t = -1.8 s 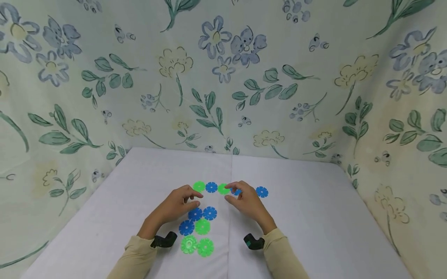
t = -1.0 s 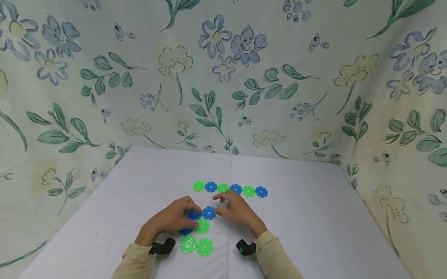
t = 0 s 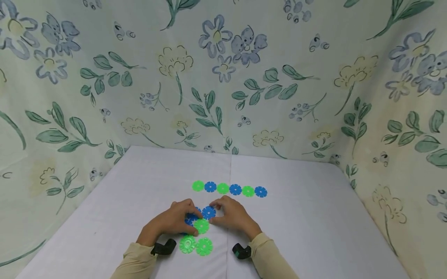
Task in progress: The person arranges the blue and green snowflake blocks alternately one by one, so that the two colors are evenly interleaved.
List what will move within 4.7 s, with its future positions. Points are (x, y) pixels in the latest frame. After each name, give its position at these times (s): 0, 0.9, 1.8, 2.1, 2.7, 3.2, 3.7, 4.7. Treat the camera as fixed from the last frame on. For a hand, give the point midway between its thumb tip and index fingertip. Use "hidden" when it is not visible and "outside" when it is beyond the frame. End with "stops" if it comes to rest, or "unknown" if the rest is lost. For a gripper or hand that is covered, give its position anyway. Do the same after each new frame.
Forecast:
green snowflake block: (201, 226) (202, 227) (203, 227) (204, 227) (204, 226) (203, 224) (201, 209) (192, 189)
blue snowflake block: (209, 213) (209, 213) (209, 212) (209, 212) (208, 211) (209, 208) (209, 203) (211, 192)
left hand: (204, 228) (205, 228) (206, 228) (206, 229) (206, 228) (206, 224) (202, 209) (193, 190)
right hand: (212, 215) (212, 215) (212, 214) (212, 215) (212, 213) (213, 209) (213, 204) (215, 194)

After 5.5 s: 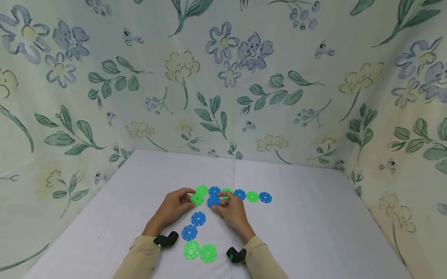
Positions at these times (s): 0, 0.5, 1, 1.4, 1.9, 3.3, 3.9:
right hand: (218, 202) (217, 203) (217, 204) (216, 204) (217, 204) (216, 208) (218, 219)

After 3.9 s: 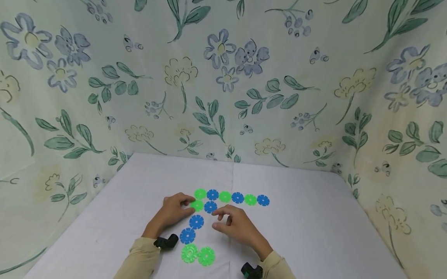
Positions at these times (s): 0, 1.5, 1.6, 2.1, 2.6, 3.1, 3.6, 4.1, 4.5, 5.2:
right hand: (216, 221) (210, 257) (210, 257) (209, 259) (209, 259) (210, 260) (210, 260) (211, 260) (213, 257) (214, 250)

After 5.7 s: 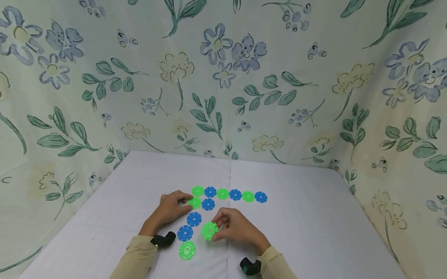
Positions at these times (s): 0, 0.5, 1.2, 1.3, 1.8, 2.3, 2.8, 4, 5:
green snowflake block: (210, 231) (211, 223) (218, 201) (219, 199) (224, 194) (223, 197) (223, 200) (222, 204) (223, 205)
right hand: (215, 232) (217, 224) (223, 203) (223, 201) (228, 197) (227, 199) (227, 203) (227, 207) (227, 207)

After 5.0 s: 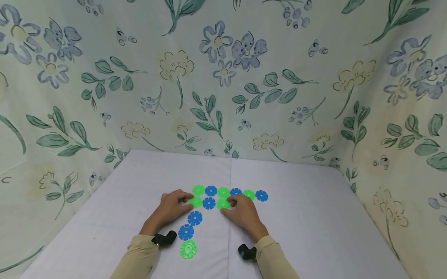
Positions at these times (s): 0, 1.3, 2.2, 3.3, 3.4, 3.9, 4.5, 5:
right hand: (227, 206) (225, 204) (206, 211) (199, 217) stops

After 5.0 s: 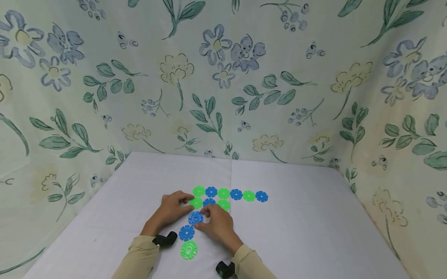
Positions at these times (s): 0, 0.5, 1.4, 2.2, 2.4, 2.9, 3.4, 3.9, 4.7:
blue snowflake block: (196, 219) (196, 218) (193, 218) (194, 218) (195, 216) (195, 214) (196, 213) (205, 205) (225, 194)
right hand: (201, 220) (200, 220) (198, 219) (198, 218) (199, 216) (200, 212) (202, 211) (211, 202) (233, 193)

